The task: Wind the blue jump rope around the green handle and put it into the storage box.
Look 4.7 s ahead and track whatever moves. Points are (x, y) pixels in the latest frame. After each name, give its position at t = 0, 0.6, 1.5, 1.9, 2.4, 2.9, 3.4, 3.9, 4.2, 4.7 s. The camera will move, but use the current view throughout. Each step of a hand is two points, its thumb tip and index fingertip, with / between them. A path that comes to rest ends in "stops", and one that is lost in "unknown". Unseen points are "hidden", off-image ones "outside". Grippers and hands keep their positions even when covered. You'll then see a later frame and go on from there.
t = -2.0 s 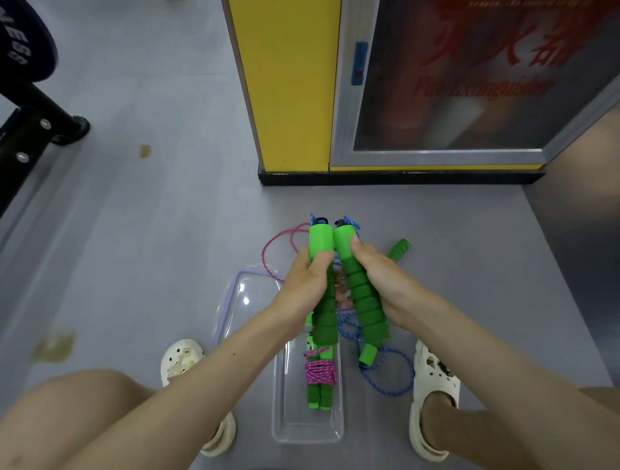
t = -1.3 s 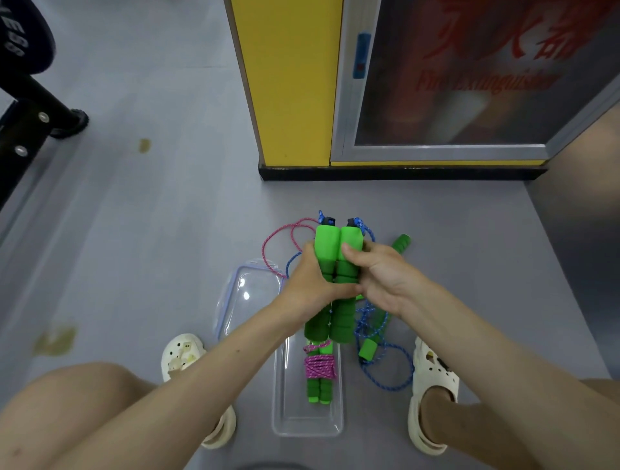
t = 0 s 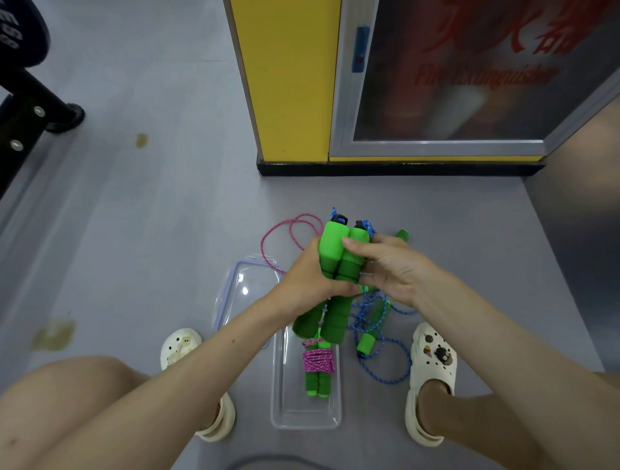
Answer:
blue jump rope with green handles: (333, 279) (334, 281) (337, 274) (333, 268) (335, 276) (329, 270) (331, 272) (322, 261) stops
left hand: (357, 290)/(343, 247) (362, 291)/(346, 236) (357, 289)/(364, 284) (353, 275)/(358, 272) (356, 286)/(365, 281) (353, 276)/(357, 271) (346, 276)/(359, 272) (340, 263)/(352, 263) (344, 268)/(352, 260) (348, 271)/(351, 260)
right hand: (339, 244)/(339, 242) (332, 241)/(341, 239) (369, 216)/(347, 223) (366, 218)/(369, 214) (364, 213)/(342, 204) (358, 218)/(342, 218) (356, 237)/(347, 238) (353, 240)/(361, 233) (347, 232)/(335, 239) (356, 222)/(361, 217)

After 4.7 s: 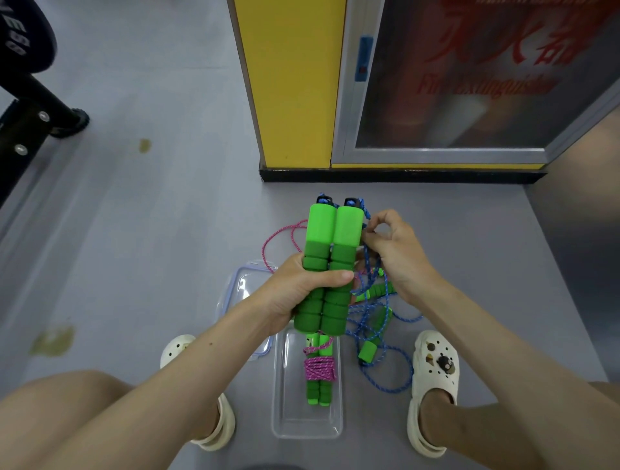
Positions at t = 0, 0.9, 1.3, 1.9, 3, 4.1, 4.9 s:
blue jump rope with green handles: (328, 267) (335, 279) (331, 273) (339, 266) (339, 268) (317, 261) (322, 264)
left hand: (352, 281)/(355, 269) (357, 290)/(356, 281) (351, 271)/(362, 271) (360, 283)/(356, 261) (363, 303)/(366, 271) (338, 270)/(343, 261) (339, 279)/(330, 263)
right hand: (360, 230)/(365, 226) (343, 224)/(355, 255) (332, 220)/(325, 248) (352, 217)/(354, 243) (355, 208)/(342, 239) (363, 235)/(355, 239) (342, 263)/(335, 265)

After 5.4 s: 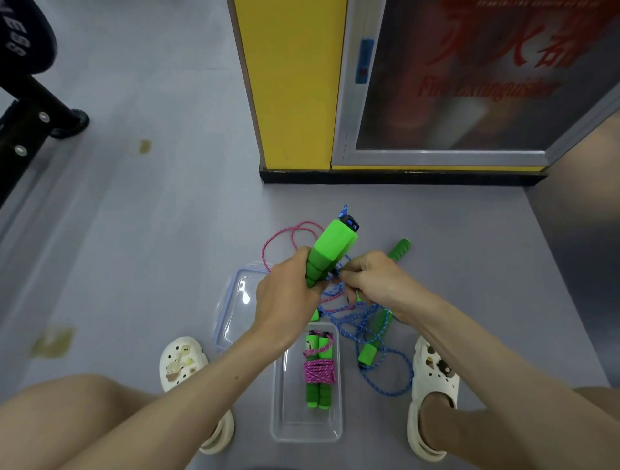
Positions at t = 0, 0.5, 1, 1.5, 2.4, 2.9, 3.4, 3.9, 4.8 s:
blue jump rope with green handles: (323, 260) (337, 256) (339, 271) (344, 269) (315, 246) (324, 249) (343, 248) (330, 253) (321, 247)
left hand: (327, 272)/(318, 259) (319, 287)/(318, 234) (345, 261)/(350, 271) (350, 267)/(365, 275) (326, 271)/(314, 256) (314, 263)/(302, 253) (324, 283)/(314, 249) (339, 257)/(332, 257) (333, 269)/(326, 260)
right hand: (343, 275)/(339, 291) (330, 241)/(336, 267) (342, 236)/(358, 262) (353, 226)/(355, 255) (349, 254)/(349, 268) (337, 260)/(338, 286) (342, 225)/(355, 263) (352, 219)/(353, 258) (341, 244)/(341, 261)

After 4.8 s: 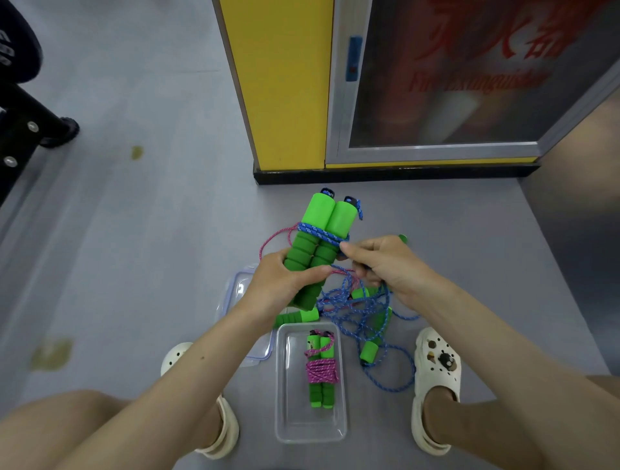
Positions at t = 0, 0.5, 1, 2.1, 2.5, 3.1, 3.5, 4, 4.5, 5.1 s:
blue jump rope with green handles: (318, 248) (311, 243) (326, 247) (317, 246) (315, 237) (330, 248) (338, 248) (331, 244) (317, 238) (320, 239)
left hand: (331, 269)/(323, 261) (311, 260)/(290, 257) (319, 279)/(302, 240) (325, 268)/(317, 258) (319, 267)/(301, 253) (292, 287)/(298, 263) (336, 257)/(318, 234) (332, 271)/(330, 262) (316, 265)/(307, 252) (315, 259)/(300, 237)
right hand: (337, 244)/(338, 261) (331, 262)/(321, 273) (331, 266)/(314, 270) (340, 246)/(338, 269) (343, 249)/(335, 266) (330, 239)/(325, 268) (337, 235)/(341, 260) (346, 229)/(339, 262) (343, 253)/(340, 267) (331, 260)/(333, 281)

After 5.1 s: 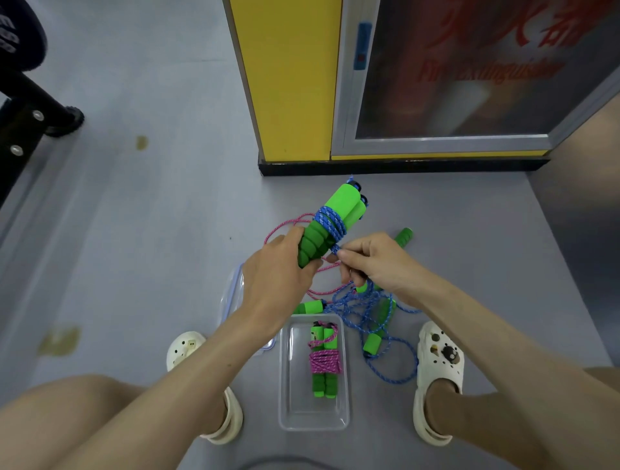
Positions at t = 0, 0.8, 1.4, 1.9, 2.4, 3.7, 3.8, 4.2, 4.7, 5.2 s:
blue jump rope with green handles: (326, 229) (350, 232) (332, 230) (321, 221) (338, 225) (327, 222) (325, 222) (329, 225) (342, 223) (347, 217)
left hand: (322, 249)/(306, 227) (348, 252)/(332, 223) (331, 248)/(331, 244) (318, 245)/(309, 229) (318, 266)/(313, 221) (322, 246)/(313, 232) (320, 246)/(308, 227) (322, 247)/(307, 229) (318, 263)/(321, 227) (335, 237)/(326, 230)
right hand: (338, 250)/(340, 271) (349, 222)/(354, 249) (340, 228)/(343, 260) (351, 241)/(345, 260) (345, 243)/(333, 257) (341, 238)/(338, 261) (341, 246)/(338, 262) (340, 240)/(332, 261) (331, 246)/(331, 261) (351, 208)/(344, 241)

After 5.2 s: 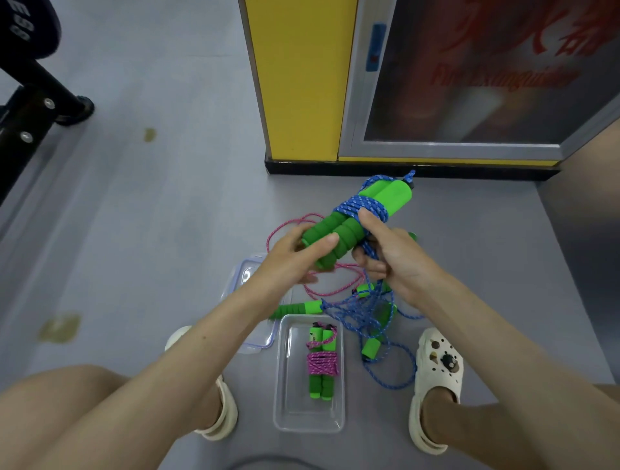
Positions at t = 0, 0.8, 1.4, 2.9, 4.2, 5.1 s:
blue jump rope with green handles: (353, 219) (337, 221) (353, 216) (340, 226) (336, 231) (333, 228)
left hand: (339, 239)/(330, 231) (326, 248)/(312, 216) (324, 265)/(338, 225) (332, 246)/(320, 215) (338, 247)/(330, 241) (320, 253)/(310, 223)
right hand: (357, 210)/(348, 244) (341, 247)/(334, 265) (348, 221)/(342, 250) (338, 256)/(335, 272) (343, 230)/(349, 269) (336, 261)/(334, 276)

